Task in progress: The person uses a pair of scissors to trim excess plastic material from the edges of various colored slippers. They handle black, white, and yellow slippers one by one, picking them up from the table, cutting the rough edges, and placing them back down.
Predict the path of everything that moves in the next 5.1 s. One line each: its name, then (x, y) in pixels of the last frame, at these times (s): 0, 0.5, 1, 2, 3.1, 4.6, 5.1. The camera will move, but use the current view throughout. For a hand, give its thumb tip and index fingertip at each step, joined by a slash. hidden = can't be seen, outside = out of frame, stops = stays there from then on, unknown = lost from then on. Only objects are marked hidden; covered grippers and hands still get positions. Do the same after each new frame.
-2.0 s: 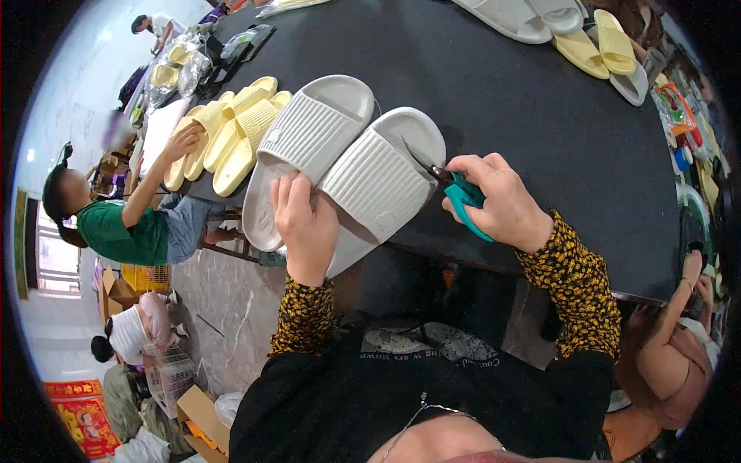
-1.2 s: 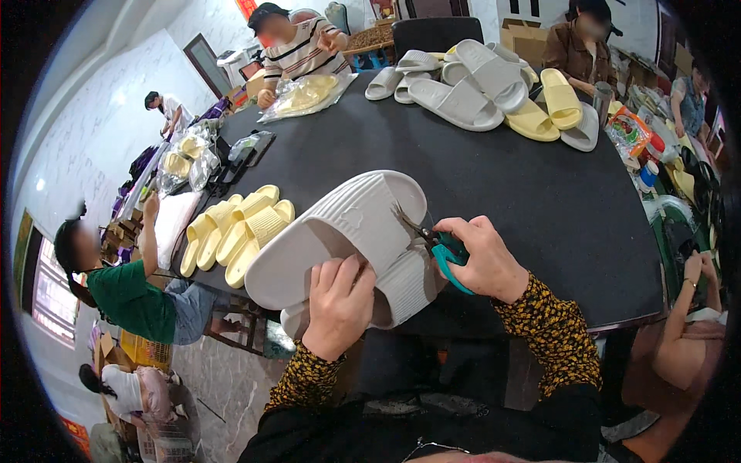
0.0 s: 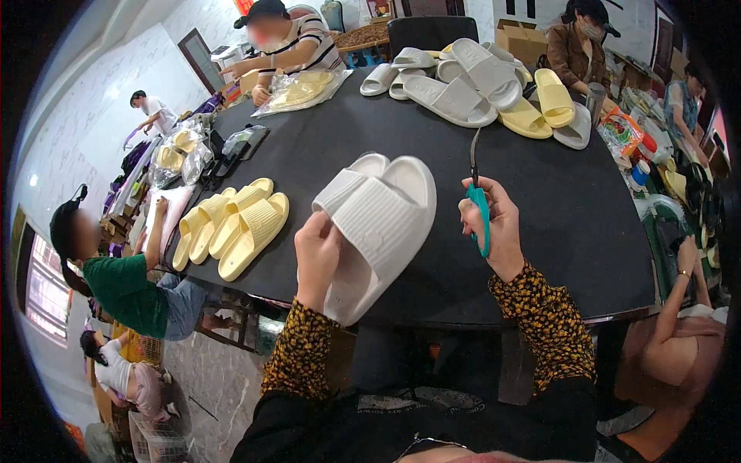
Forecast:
teal-handled scissors: (476, 199) (470, 206) (455, 211) (447, 217) (444, 191) (450, 188) (411, 210)
pair of light grey slippers: (373, 229) (394, 236) (385, 235) (437, 237) (438, 226) (578, 198) (578, 198)
left hand: (340, 223)/(339, 219) (363, 223)/(360, 221) (335, 229)/(327, 215) (388, 197)/(389, 195) (388, 199)/(391, 198) (390, 203)/(393, 198) (248, 209)/(246, 202)
right hand: (462, 203)/(466, 184) (456, 211)/(459, 191) (443, 222)/(450, 198) (454, 230)/(460, 199) (451, 198)/(458, 186) (433, 200)/(440, 182) (401, 231)/(407, 203)

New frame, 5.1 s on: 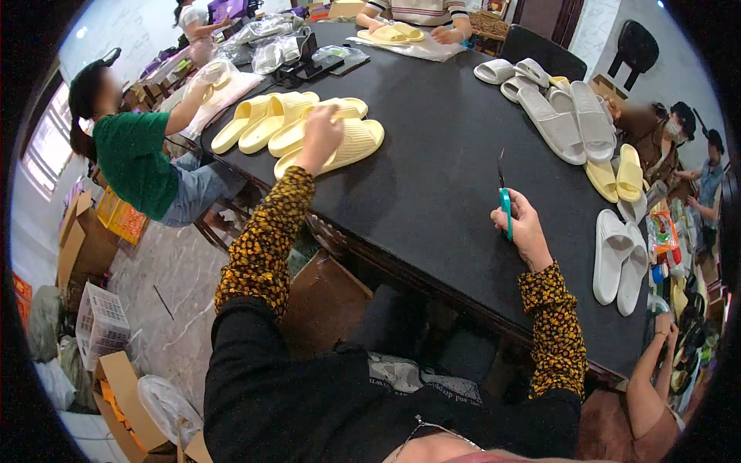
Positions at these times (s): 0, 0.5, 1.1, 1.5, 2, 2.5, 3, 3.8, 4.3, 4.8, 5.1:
teal-handled scissors: (505, 199) (490, 198) (506, 196) (512, 195) (487, 216) (474, 223) (492, 215) (495, 208) (501, 218) (482, 236) (489, 225)
pair of yellow slippers: (328, 137) (327, 139) (407, 151) (415, 162) (403, 158) (407, 159) (421, 170) (431, 187) (421, 179) (435, 179) (433, 179)
left hand: (341, 121)/(340, 113) (330, 127)/(328, 127) (396, 129)/(397, 126) (405, 146)/(404, 141) (383, 165)/(392, 152) (393, 173)/(406, 163) (402, 192)/(418, 178) (415, 216)/(429, 206) (399, 199)/(418, 184) (419, 206)/(430, 192) (417, 207)/(430, 191)
right hand: (493, 212)/(499, 192) (484, 218)/(492, 196) (495, 208)/(503, 191) (500, 205)/(510, 187) (471, 240)/(490, 200) (465, 245)/(479, 213) (482, 227)/(494, 206) (488, 222)/(501, 195) (495, 230)/(482, 216) (481, 254)/(459, 240) (487, 238)/(469, 229)

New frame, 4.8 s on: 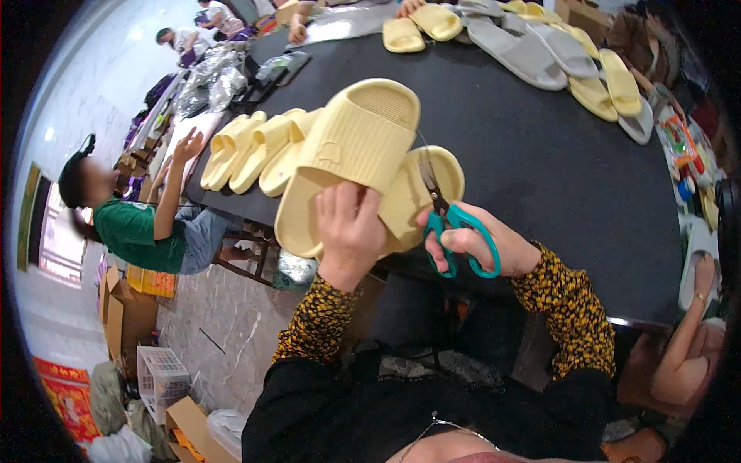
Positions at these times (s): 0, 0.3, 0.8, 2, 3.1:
teal-handled scissors: (445, 216) (451, 200) (489, 174) (669, 275) (507, 245)
pair of yellow slippers: (370, 171) (368, 172) (388, 203) (635, 183) (624, 205)
pair of yellow slippers: (278, 149) (278, 149) (278, 149) (278, 149) (298, 143)
left hand: (370, 203)/(374, 184) (370, 203)/(375, 183) (381, 201)/(379, 183) (634, 175)/(624, 168) (321, 125)/(305, 126)
right hand: (444, 239)/(421, 226) (450, 218)/(432, 210) (484, 175)/(465, 168) (660, 280)/(660, 242) (496, 268)/(491, 227)

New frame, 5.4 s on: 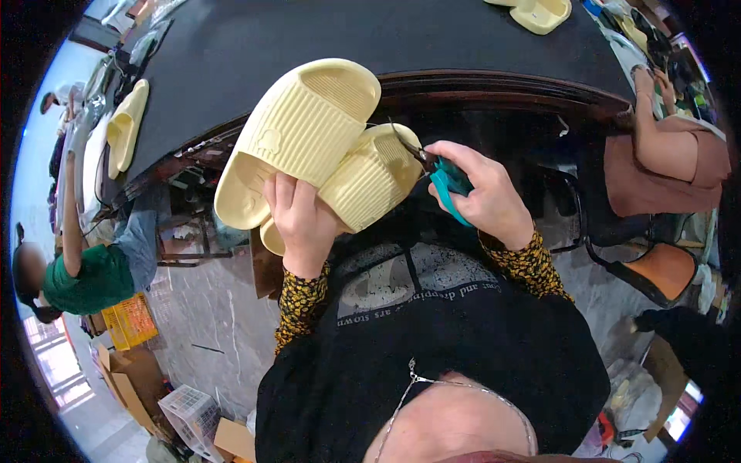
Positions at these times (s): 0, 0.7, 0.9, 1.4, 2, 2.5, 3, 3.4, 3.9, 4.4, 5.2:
teal-handled scissors: (437, 171) (431, 150) (427, 147) (461, 148) (405, 186) (418, 170) (439, 165) (449, 155) (428, 153) (438, 157) (444, 109)
pair of yellow slippers: (318, 156) (335, 163) (333, 162) (315, 158) (301, 155) (302, 151) (305, 91) (338, 29) (331, 33) (343, 36) (362, 31)
left hand: (320, 183)/(317, 157) (335, 196)/(339, 181) (336, 191)/(340, 170) (318, 178)/(303, 151) (310, 175)/(292, 151) (308, 177)/(294, 151) (286, 89)/(280, 77) (329, 12)/(314, 26) (296, 31)/(280, 39) (288, 46)/(283, 49) (304, 55)/(298, 49)
right hand: (435, 185)/(435, 150) (434, 169)/(431, 128) (431, 166)/(427, 124) (446, 175)/(433, 133) (409, 202)/(374, 187) (416, 192)/(391, 173) (429, 190)/(411, 164) (441, 182)/(423, 154) (425, 176)/(412, 153) (431, 174)/(418, 151) (429, 123)/(433, 97)

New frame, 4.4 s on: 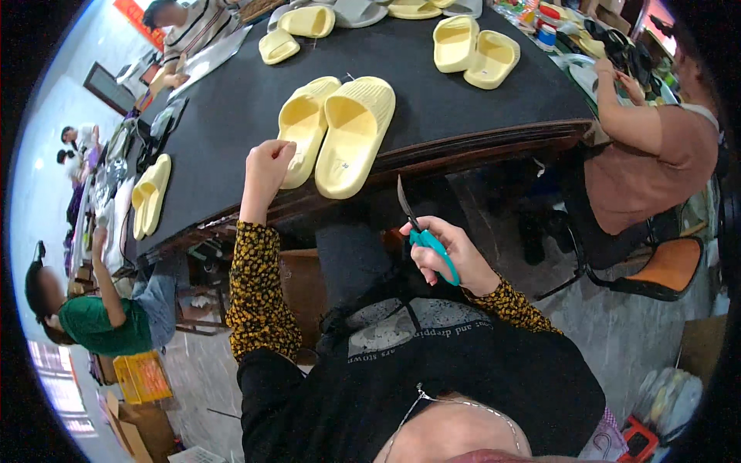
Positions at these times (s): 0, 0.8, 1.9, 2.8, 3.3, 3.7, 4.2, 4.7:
teal-handled scissors: (421, 237) (424, 193) (330, 87) (486, 19) (425, 40) (422, 76) (455, 61) (414, 99)
pair of yellow slippers: (335, 133) (351, 125) (348, 125) (468, 51) (415, 57) (431, 32) stops
pair of yellow slippers: (150, 194) (150, 194) (150, 194) (150, 194) (150, 194) (187, 179) (194, 180) (243, 162)
left hand: (290, 145)/(286, 146) (305, 152)/(299, 145) (264, 153)/(264, 153) (271, 147)/(271, 149) (259, 149)/(259, 148) (186, 165)/(180, 161) (178, 180)/(175, 178) (221, 153)/(219, 157)
right hand: (417, 253)/(405, 234) (411, 209)/(414, 183) (338, 96)/(345, 81) (490, 23)/(490, 9) (424, 45)/(418, 23) (429, 77)/(420, 59) (461, 64)/(455, 46) (405, 117)/(399, 85)

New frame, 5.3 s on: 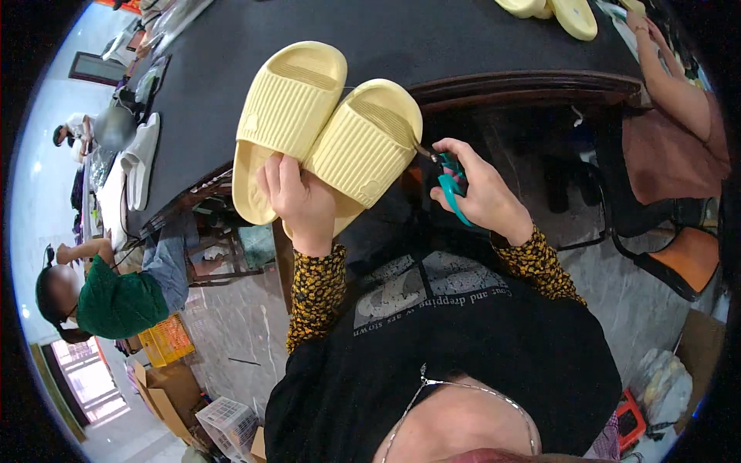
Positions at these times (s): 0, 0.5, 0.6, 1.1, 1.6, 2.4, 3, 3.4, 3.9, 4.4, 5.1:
teal-handled scissors: (446, 174) (424, 185) (424, 184) (427, 185) (430, 173) (417, 157) (419, 149) (446, 144) (462, 150) (406, 100) (370, 12)
pair of yellow slippers: (324, 137) (331, 159) (332, 161) (334, 164) (334, 164) (336, 164) (337, 165) (340, 160) (354, 113) (350, 97) (357, 62)
left hand: (306, 160)/(301, 148) (313, 188)/(310, 168) (316, 190)/(312, 170) (318, 192)/(319, 171) (320, 191)/(320, 171) (340, 195)/(344, 179) (340, 197)/(343, 180) (320, 181)/(312, 165) (334, 131)/(322, 113) (352, 81)/(330, 77) (274, 78)/(259, 67)
right hand: (434, 194)/(440, 149) (426, 201)/(430, 170) (426, 201)/(429, 171) (427, 197)/(429, 172) (430, 186)/(432, 163) (425, 172)/(426, 143) (422, 164)/(424, 135) (436, 157)/(446, 126) (443, 161)/(453, 127) (398, 115)/(400, 81) (366, 22)/outside

